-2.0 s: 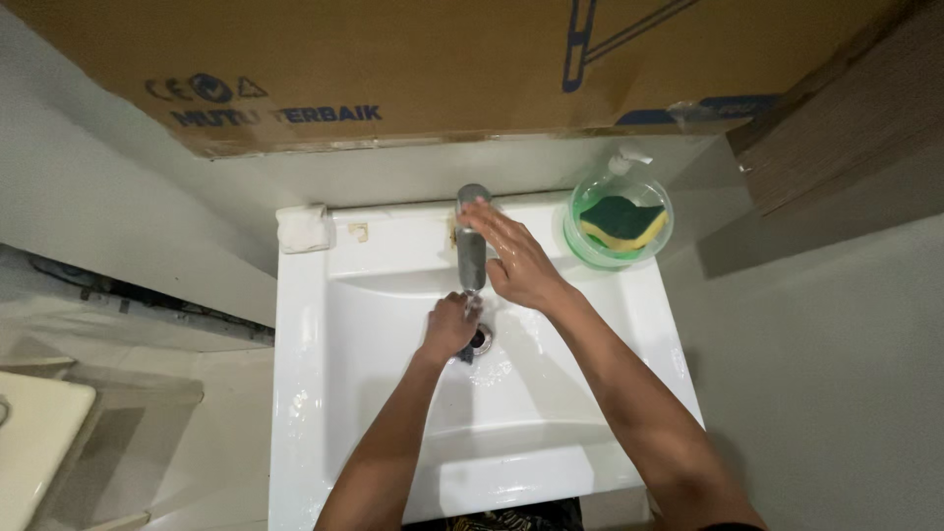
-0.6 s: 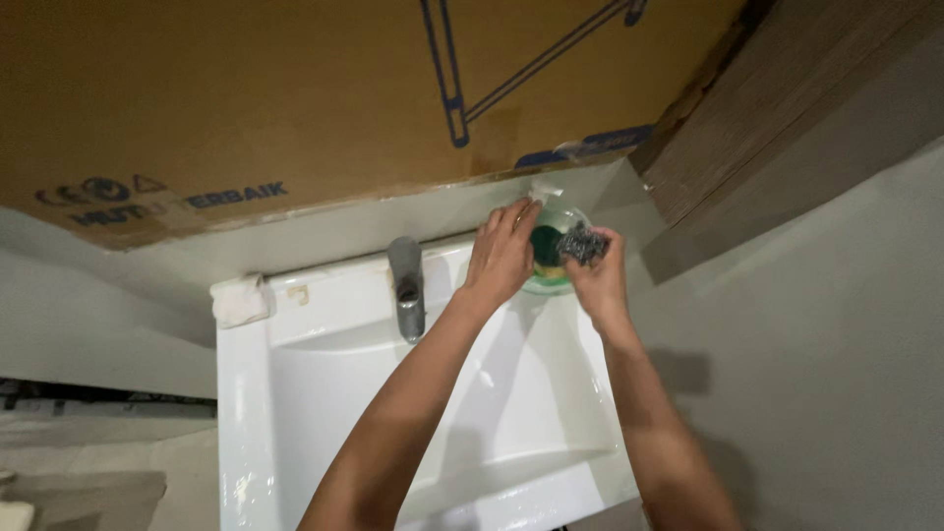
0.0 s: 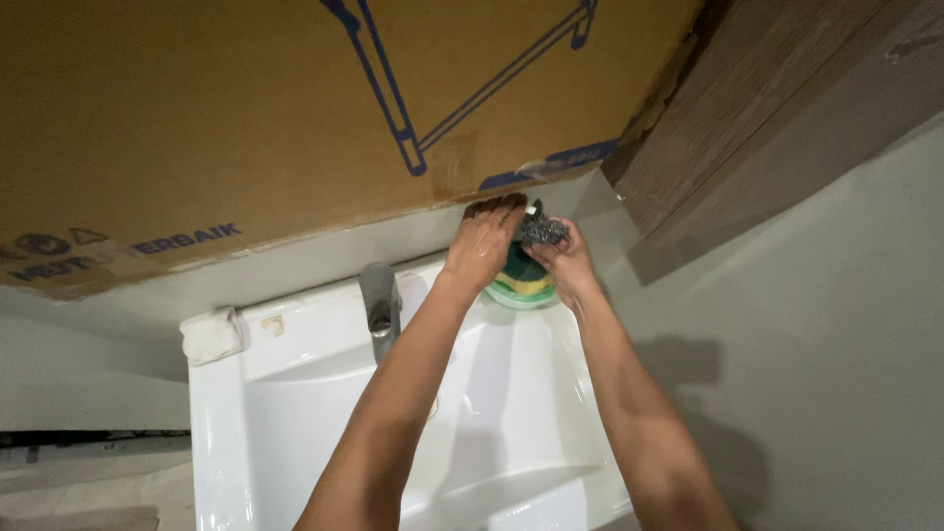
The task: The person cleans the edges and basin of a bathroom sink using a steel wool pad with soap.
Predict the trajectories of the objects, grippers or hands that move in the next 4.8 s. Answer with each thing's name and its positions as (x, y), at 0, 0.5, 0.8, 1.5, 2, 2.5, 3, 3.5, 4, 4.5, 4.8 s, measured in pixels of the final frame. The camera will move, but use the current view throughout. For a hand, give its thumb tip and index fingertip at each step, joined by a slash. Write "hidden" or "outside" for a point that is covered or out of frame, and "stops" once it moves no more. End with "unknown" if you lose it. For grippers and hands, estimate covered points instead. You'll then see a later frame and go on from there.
steel wool pad: (541, 230) (539, 228) (534, 229) (532, 232) (531, 238) (534, 234) (533, 233) (541, 236) (546, 249) (556, 268) (554, 273)
green soap pump dispenser with sponge on top: (521, 267) (519, 267) (518, 267) (518, 270) (515, 275) (517, 274) (516, 275) (517, 275) (528, 291) (534, 312) (536, 323)
left hand: (498, 235)/(519, 203) (502, 230)/(521, 200) (502, 234)/(519, 205) (504, 226)/(520, 204) (503, 235)/(519, 208) (507, 236)/(521, 211) (508, 231)/(523, 208) (503, 229)/(504, 221) (515, 247)/(509, 208) (517, 262)/(511, 216) (517, 270)/(507, 231)
right hand: (535, 248)/(546, 222) (534, 244)/(544, 217) (532, 242)/(538, 219) (528, 251)/(534, 220) (527, 249)/(532, 222) (525, 251)/(531, 225) (528, 248)/(533, 213) (525, 245)/(541, 219) (534, 261)/(541, 235) (543, 279)/(553, 256) (539, 287)/(551, 267)

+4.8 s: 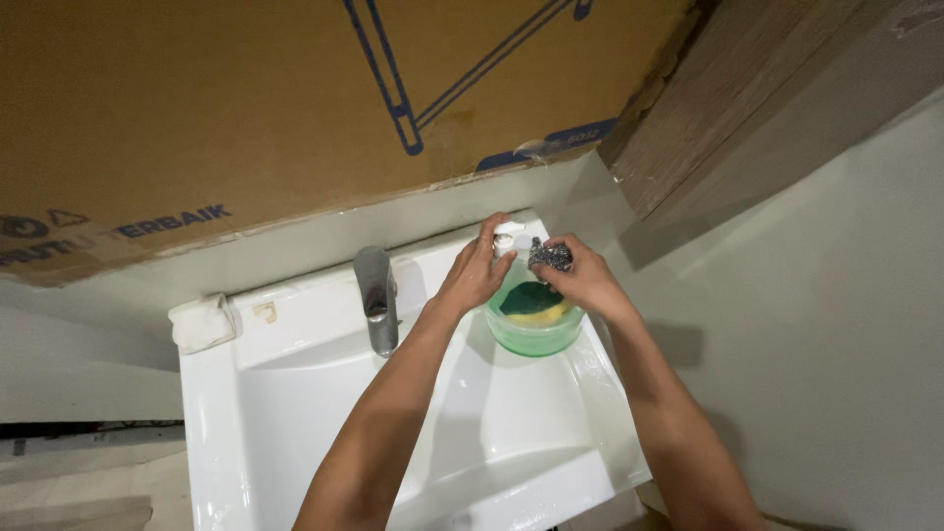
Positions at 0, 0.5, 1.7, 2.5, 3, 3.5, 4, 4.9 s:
steel wool pad: (550, 257) (546, 244) (585, 275) (578, 261) (576, 263) (590, 312) (586, 331) (574, 336)
green soap pump dispenser with sponge on top: (533, 307) (529, 307) (565, 322) (560, 313) (538, 294) (515, 250) stops
left hand: (513, 254)/(503, 214) (514, 252)/(508, 212) (562, 254)/(561, 249) (534, 312)/(514, 258) (512, 292)/(489, 246) (486, 248)/(464, 201) (485, 291)/(455, 259) (507, 300)/(492, 308)
right hand: (535, 271)/(547, 251) (535, 260)/(547, 230) (571, 283)/(582, 261) (566, 275)/(577, 245) (568, 275)/(578, 247) (586, 301)/(588, 302) (572, 340)/(573, 320) (564, 351)/(576, 323)

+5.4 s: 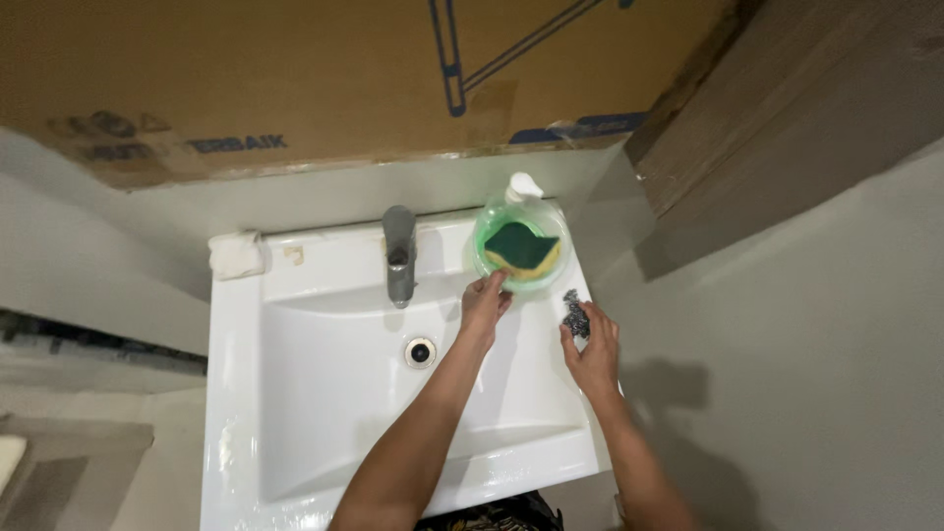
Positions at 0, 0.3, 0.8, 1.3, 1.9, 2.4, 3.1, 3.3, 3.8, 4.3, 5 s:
steel wool pad: (575, 316) (573, 308) (564, 290) (560, 269) (551, 253) (535, 269) (552, 256) (547, 267) (545, 247) (542, 233) (516, 221)
green soap pump dispenser with sponge on top: (521, 246) (489, 317) (404, 396) (313, 285) (329, 259) stops
left hand: (503, 270)/(504, 277) (460, 340)/(463, 346) (373, 424)/(373, 425) (283, 316)/(300, 322) (281, 287)/(314, 293) (402, 369)/(385, 354) (348, 377)/(338, 354) (278, 356)/(267, 337) (257, 352)/(238, 325) stops
right hand: (561, 329)/(582, 302) (562, 319)/(580, 293) (554, 302)/(568, 275) (560, 287)/(570, 265) (561, 270)/(563, 250) (547, 277)/(541, 262) (571, 281)/(558, 256) (563, 284)/(554, 267) (559, 257)/(552, 246) (550, 247)/(549, 240) (530, 228)/(525, 221)

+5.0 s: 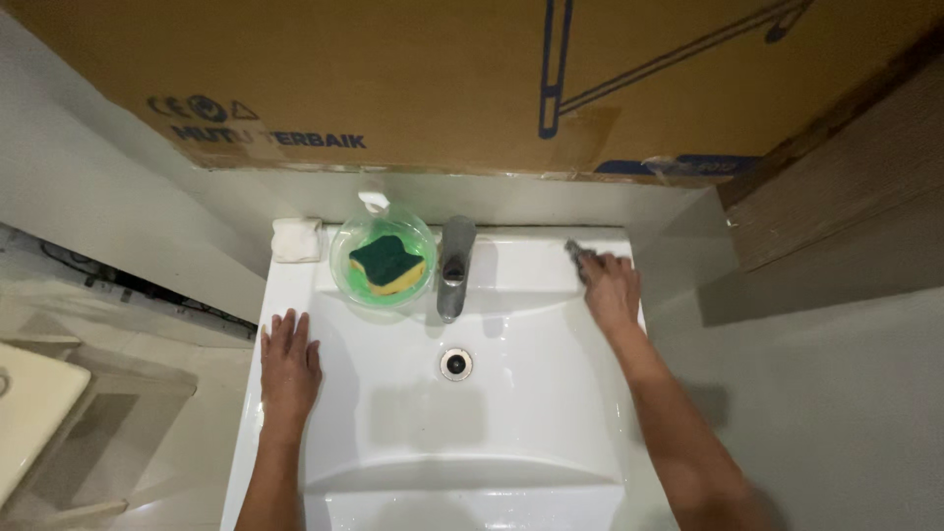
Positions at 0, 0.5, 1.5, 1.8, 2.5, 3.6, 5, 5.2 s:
steel wool pad: (580, 260) (608, 263) (605, 234) (587, 234) (535, 235) (517, 235) (474, 271) (481, 260)
right hand: (593, 270)/(590, 261) (611, 267)/(614, 258) (608, 243)/(614, 240) (586, 244)/(588, 236) (539, 251)/(532, 234) (523, 243)/(523, 226) (476, 284)/(479, 263) (480, 269)/(489, 259)

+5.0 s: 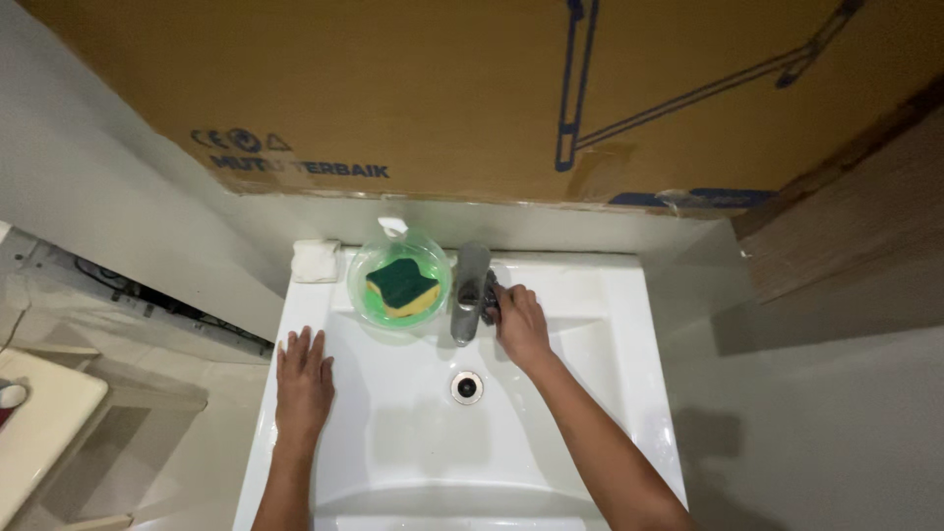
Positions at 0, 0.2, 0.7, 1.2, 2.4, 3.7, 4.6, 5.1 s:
steel wool pad: (491, 296) (498, 286) (495, 287) (490, 289) (492, 264) (524, 281) (508, 308) (509, 299)
left hand: (328, 360)/(321, 333) (326, 362)/(322, 342) (454, 407)/(447, 371) (460, 442)/(442, 370) (482, 318)/(486, 298) (469, 320)/(484, 298) stops
right hand: (492, 310)/(496, 289) (496, 295)/(505, 285) (492, 303)/(504, 285) (508, 304)/(497, 285) (495, 279)/(488, 262) (529, 312)/(524, 282) (512, 323)/(510, 309) (519, 320)/(510, 295)

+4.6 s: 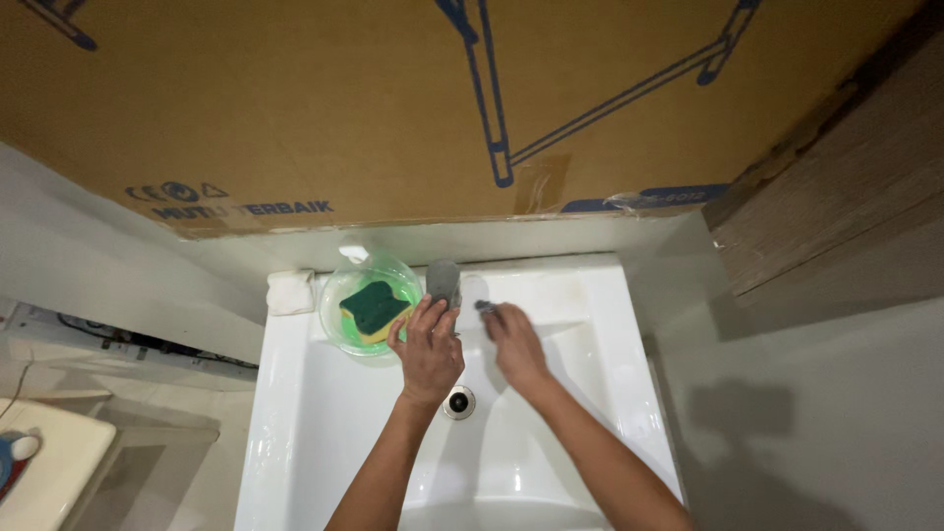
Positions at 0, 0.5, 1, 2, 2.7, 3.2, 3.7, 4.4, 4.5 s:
steel wool pad: (487, 313) (487, 304) (497, 299) (550, 293) (576, 304) (562, 281) (574, 262) (521, 266) (519, 268)
right hand: (493, 327)/(489, 313) (499, 324)/(487, 300) (497, 312)/(501, 295) (548, 310)/(548, 289) (577, 315)/(573, 299) (562, 291)/(559, 282) (573, 265)/(591, 257) (522, 277)/(534, 264) (522, 287)/(529, 264)

